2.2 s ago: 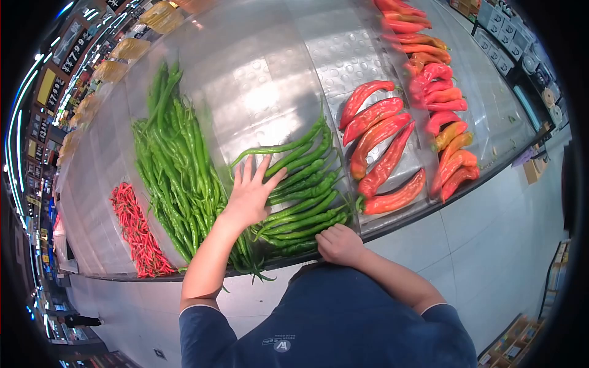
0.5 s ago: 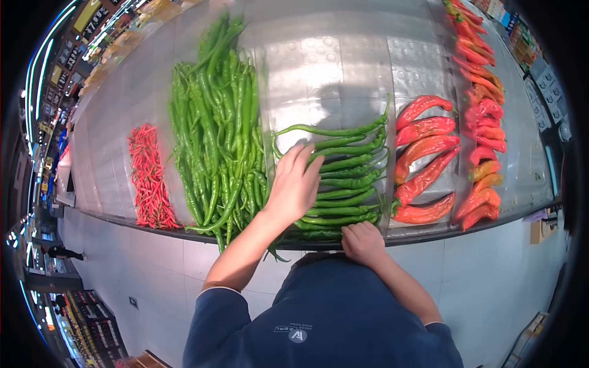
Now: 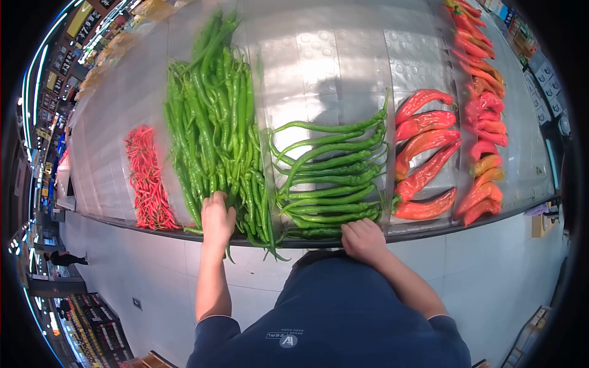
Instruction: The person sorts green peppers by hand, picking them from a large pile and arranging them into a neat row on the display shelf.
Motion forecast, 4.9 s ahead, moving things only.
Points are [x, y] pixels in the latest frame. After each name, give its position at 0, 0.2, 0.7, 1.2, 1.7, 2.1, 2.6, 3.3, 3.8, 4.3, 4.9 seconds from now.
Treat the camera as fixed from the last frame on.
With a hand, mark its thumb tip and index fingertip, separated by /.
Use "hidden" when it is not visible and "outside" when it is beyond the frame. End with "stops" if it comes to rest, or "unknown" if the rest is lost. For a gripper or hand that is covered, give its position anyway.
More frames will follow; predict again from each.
curved dark green pepper: [219, 209] [193, 203] [307, 23] [342, 96] [324, 124] stops
wrinkled hook-tipped green pepper: hidden hidden hidden hidden hidden [189, 121] [296, 76] [319, 53] [325, 97] [319, 103] [319, 103]
left hand: [230, 210]/[225, 198] [197, 208]/[192, 195] [310, 35]/[301, 15] [350, 107]/[350, 90] [301, 121]/[305, 108] [198, 127]/[193, 129] [275, 86]/[282, 71] [303, 55]/[310, 47] [313, 100]/[325, 94] [259, 142]/[253, 121] [268, 185]/[262, 162]
right hand: [346, 234]/[346, 227] [346, 234]/[346, 228] [348, 236]/[351, 235] [348, 237]/[353, 238] [347, 235]/[347, 229] [347, 235]/[347, 228] [347, 236]/[350, 232] [348, 236]/[352, 237] [348, 236]/[353, 238] [394, 168]/[410, 143] [388, 165]/[394, 137]

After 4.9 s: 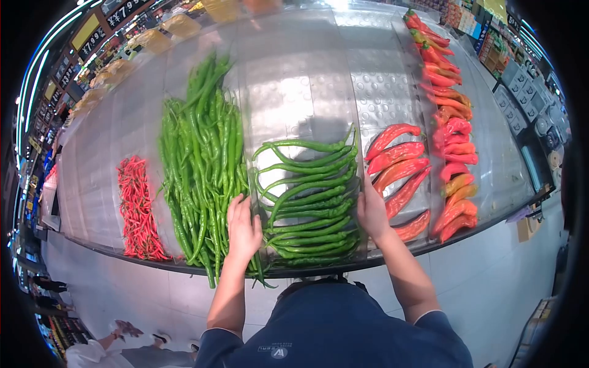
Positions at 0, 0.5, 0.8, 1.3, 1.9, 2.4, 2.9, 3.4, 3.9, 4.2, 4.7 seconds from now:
slender green pepper: hidden hidden hidden [213, 210] [208, 133] [302, 117] [302, 118] [310, 133] [303, 140] stops
small thin green pepper: hidden hidden hidden hidden hidden hidden hidden hidden hidden [217, 160] [251, 109]
left hand: [255, 218]/[250, 197] [252, 219]/[247, 201] [224, 227]/[221, 211] [224, 213]/[218, 204] [203, 153]/[202, 144] [281, 126]/[285, 116] [282, 124]/[282, 119] [301, 145]/[317, 127] [238, 147]/[234, 143] [233, 172]/[221, 165] [257, 113]/[260, 96]
right hand: [363, 195]/[366, 171] [358, 203]/[370, 178] [364, 225]/[375, 204] [364, 244]/[374, 225] stops

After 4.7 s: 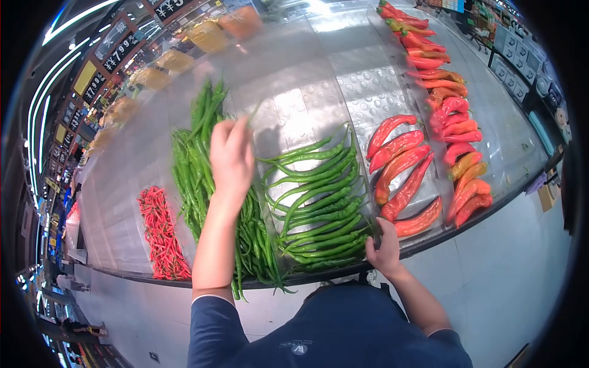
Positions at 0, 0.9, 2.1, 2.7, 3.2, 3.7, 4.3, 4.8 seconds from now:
small thin green pepper: [241, 132] [306, 141] hidden hidden hidden hidden hidden hidden
thick hooked green pepper: hidden hidden [291, 165] [297, 121] [297, 131] [298, 147] stops
long tapered green pepper: hidden hidden hidden hidden hidden [196, 205] [158, 214] [294, 120]
left hand: [248, 133]/[247, 118] [303, 134]/[305, 131] [268, 189]/[264, 179] [264, 221]/[247, 202] [235, 240]/[227, 232] [206, 211]/[200, 209] [165, 253]/[162, 247] [264, 139]/[265, 130]
right hand: [373, 237]/[381, 218] [373, 239]/[381, 219] [357, 231]/[359, 211] [308, 128]/[297, 118] [298, 131]/[289, 126] [305, 154]/[295, 139] [344, 218]/[339, 207] [355, 221]/[353, 211]

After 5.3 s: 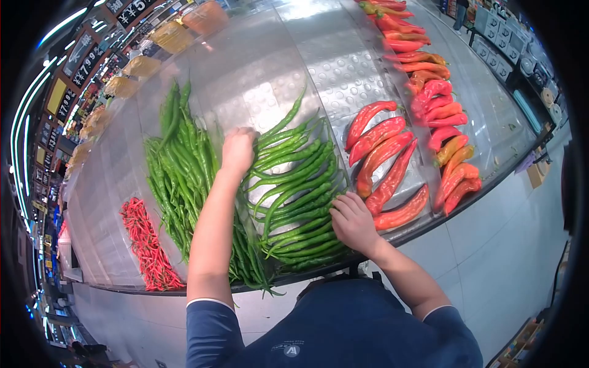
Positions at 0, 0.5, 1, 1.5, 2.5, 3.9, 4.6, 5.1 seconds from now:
long tapered green pepper: [282, 124] [275, 131] [263, 136] stops
long-stemmed large green pepper: hidden hidden hidden hidden [188, 241] [270, 253] [266, 95] [259, 84]
left hand: [249, 145]/[258, 137] [242, 173]/[240, 154] [265, 221]/[243, 200] [263, 222]/[246, 202] [185, 250]/[177, 246] [225, 298]/[238, 284] [279, 283]/[266, 266] [279, 282]/[268, 266]
right hand: [337, 219]/[335, 210] [337, 218]/[335, 210] [337, 216]/[332, 207] [336, 215]/[331, 207] [337, 216]/[332, 207] [265, 230]/[235, 220] [259, 96]/[252, 93] [255, 79]/[253, 77]

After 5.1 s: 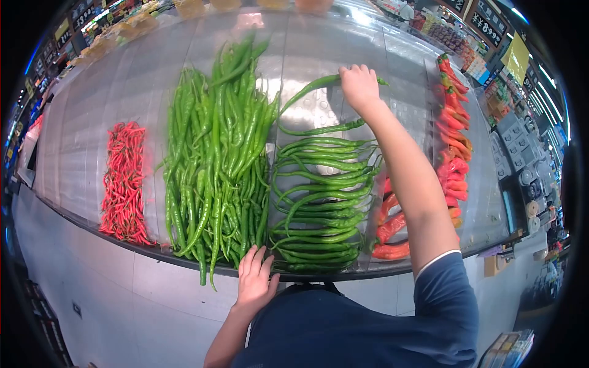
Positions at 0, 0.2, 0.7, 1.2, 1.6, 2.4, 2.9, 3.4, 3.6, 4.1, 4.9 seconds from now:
long-stemmed large green pepper: [324, 82] [324, 90] [328, 109] [331, 122] [330, 127] stops
stemless curved green pepper: hidden hidden hidden hidden hidden [233, 238] [197, 214] [364, 106] [351, 99] [345, 118] [339, 117]
left hand: [278, 277]/[273, 257] [278, 276]/[274, 257] [277, 276]/[274, 259] [278, 276]/[274, 259] [278, 276]/[275, 259] [254, 246]/[248, 236] [215, 231]/[217, 221] [363, 111]/[374, 104] [350, 100]/[360, 96] [346, 119]/[356, 113] [221, 143]/[209, 139]
right hand: [349, 80]/[345, 77] [337, 89]/[331, 88] [346, 112]/[345, 104] [344, 130]/[344, 122] [305, 150]/[302, 127] [363, 235]/[370, 214] [361, 249]/[373, 229] [363, 253]/[375, 232] stops

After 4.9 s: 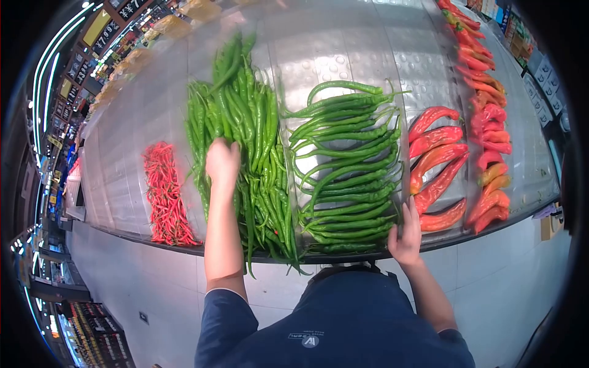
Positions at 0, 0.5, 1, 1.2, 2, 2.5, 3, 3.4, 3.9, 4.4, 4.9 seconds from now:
light green pointed pepper: [218, 136] [192, 113] [328, 57] [334, 65] [332, 82] stops
thick wrinkled green pepper: [227, 74] [227, 74] [227, 74] [227, 74] [227, 74] [229, 69] [226, 20] [323, 35] [333, 61] [337, 69] [338, 76]
left hand: [235, 141]/[224, 141] [203, 131]/[196, 132] [316, 62]/[316, 56] [322, 68]/[324, 62] [257, 100]/[253, 92] [237, 80]/[230, 75] [213, 51]/[219, 54] [275, 40]/[286, 45] [303, 65]/[304, 60] [315, 77]/[330, 68] [311, 81]/[323, 68]

